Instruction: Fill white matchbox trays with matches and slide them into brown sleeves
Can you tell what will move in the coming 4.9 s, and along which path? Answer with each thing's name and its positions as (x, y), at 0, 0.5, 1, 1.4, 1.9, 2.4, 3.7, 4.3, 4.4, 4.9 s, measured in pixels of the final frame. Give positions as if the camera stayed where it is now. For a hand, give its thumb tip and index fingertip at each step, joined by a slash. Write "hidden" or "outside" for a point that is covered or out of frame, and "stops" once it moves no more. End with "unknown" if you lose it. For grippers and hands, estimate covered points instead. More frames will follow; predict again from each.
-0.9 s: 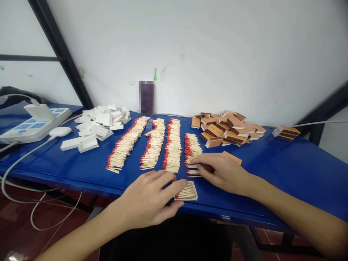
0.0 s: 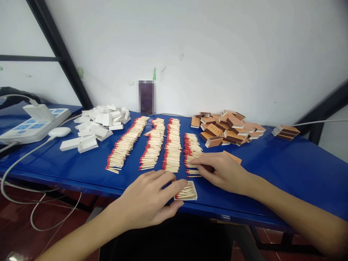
left hand: (181, 199)/(186, 185) (180, 200)/(186, 186) (180, 199)/(186, 185) (180, 199)/(185, 185) (180, 199)/(185, 185) (180, 198)/(185, 185) (180, 204)/(185, 192) stops
right hand: (198, 165)/(189, 167) (199, 164)/(191, 168) (200, 168)/(192, 169) (200, 167)/(191, 167) (199, 170)/(189, 167) stops

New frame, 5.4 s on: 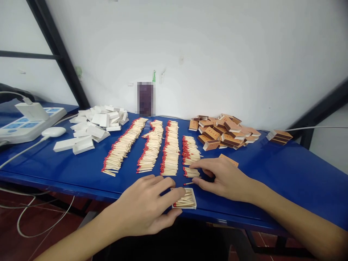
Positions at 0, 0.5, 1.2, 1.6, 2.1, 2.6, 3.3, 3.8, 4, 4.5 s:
white matchbox tray with matches: (185, 199) (185, 199) (185, 198) (185, 199) (185, 198) (185, 198) (185, 198) (183, 193) (181, 189) (180, 192)
small bunch of red-tipped matches: (191, 173) (192, 175) (193, 177) (193, 178) (193, 175) (191, 175) (192, 175) (191, 173) (188, 180) (180, 189)
left hand: (178, 208)/(183, 196) (178, 207)/(183, 195) (178, 207)/(183, 194) (178, 208)/(183, 196) (178, 208)/(182, 195) (178, 206)/(183, 195) (178, 208)/(183, 195) (178, 201)/(185, 182) (177, 197)/(182, 173) (178, 200)/(185, 179)
right hand: (194, 177)/(190, 173) (192, 179)/(190, 174) (192, 176)/(194, 179) (194, 177)/(194, 180) (194, 175)/(190, 179) (194, 174)/(186, 176) (196, 173)/(189, 175) (197, 171)/(188, 173) (192, 178)/(184, 183) (185, 186)/(177, 191)

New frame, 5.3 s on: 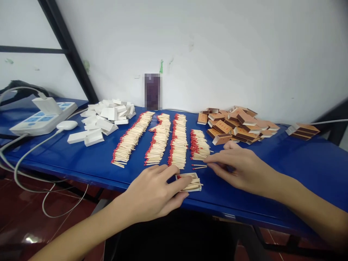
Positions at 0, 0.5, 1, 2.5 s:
left hand: (185, 191)/(192, 179) (172, 189)/(203, 187) (182, 191)/(196, 178) (186, 189)/(186, 179)
right hand: (211, 164)/(204, 167) (206, 168)/(203, 173) (207, 171)/(211, 175) (193, 180)/(196, 183)

